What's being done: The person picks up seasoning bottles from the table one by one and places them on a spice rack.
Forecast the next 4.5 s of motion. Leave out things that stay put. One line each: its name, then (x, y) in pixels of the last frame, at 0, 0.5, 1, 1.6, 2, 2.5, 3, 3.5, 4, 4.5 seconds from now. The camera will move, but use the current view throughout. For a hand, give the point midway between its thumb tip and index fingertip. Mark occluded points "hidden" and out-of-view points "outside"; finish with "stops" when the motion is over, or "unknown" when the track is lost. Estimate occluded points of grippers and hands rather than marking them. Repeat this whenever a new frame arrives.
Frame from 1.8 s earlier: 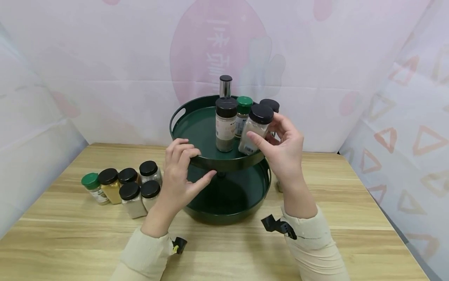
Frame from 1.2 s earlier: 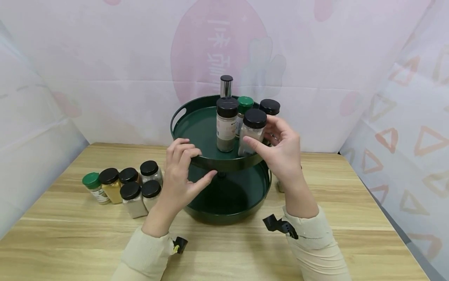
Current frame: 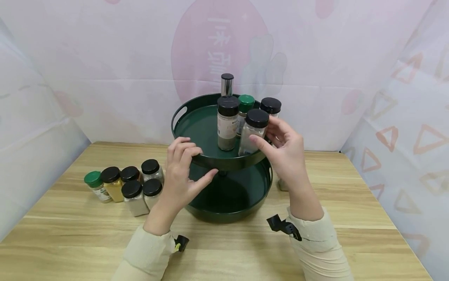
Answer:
black-lidded square jar of brown spice: (282, 185) (282, 185) (282, 185) (282, 185) (282, 185) (282, 185) (282, 185) (292, 176) stops
right hand: (252, 128) (273, 130) (302, 136) (303, 147) (297, 155) (292, 164) (287, 172) (282, 174) stops

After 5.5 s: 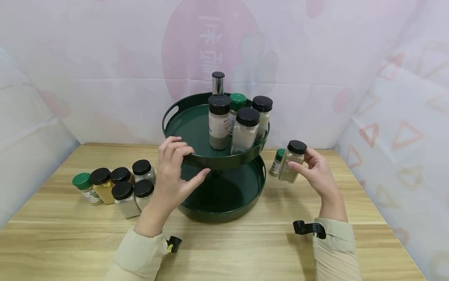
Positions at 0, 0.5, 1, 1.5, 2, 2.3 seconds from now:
black-lidded square jar of brown spice: (292, 162) (298, 155) (296, 154) (289, 154) (285, 154) hidden
right hand: (283, 154) (290, 151) (287, 150) (281, 150) (276, 149) unknown

